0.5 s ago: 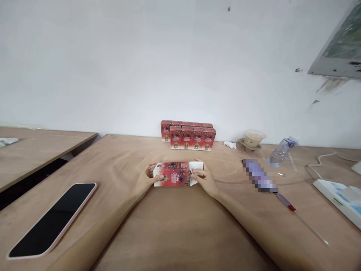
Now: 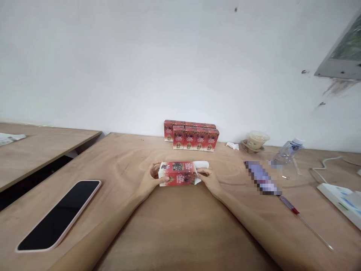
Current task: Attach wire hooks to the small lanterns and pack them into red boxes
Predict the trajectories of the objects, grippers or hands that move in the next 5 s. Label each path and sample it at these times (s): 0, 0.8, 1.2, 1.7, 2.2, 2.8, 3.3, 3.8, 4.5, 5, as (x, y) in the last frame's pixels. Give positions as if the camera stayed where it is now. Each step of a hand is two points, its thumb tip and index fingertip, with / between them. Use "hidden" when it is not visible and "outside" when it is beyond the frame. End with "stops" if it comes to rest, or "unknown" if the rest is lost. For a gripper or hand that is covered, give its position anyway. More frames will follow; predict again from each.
red printed cardboard box: (179, 174) (146, 151) (166, 166) (164, 170) (167, 168) (172, 165) (173, 163) (175, 163) (173, 164) (168, 170)
left hand: (169, 178)/(163, 164) (136, 157)/(147, 157) (150, 162)/(150, 160) unknown
right hand: (194, 174)/(194, 174) (211, 152)/(210, 153) (209, 160)/(206, 157) (179, 166)/(167, 171) (173, 168)/(166, 169) (172, 170)/(171, 168) (168, 175)/(168, 172) (172, 171)/(170, 170) (173, 171)/(170, 170) (169, 177)/(170, 174)

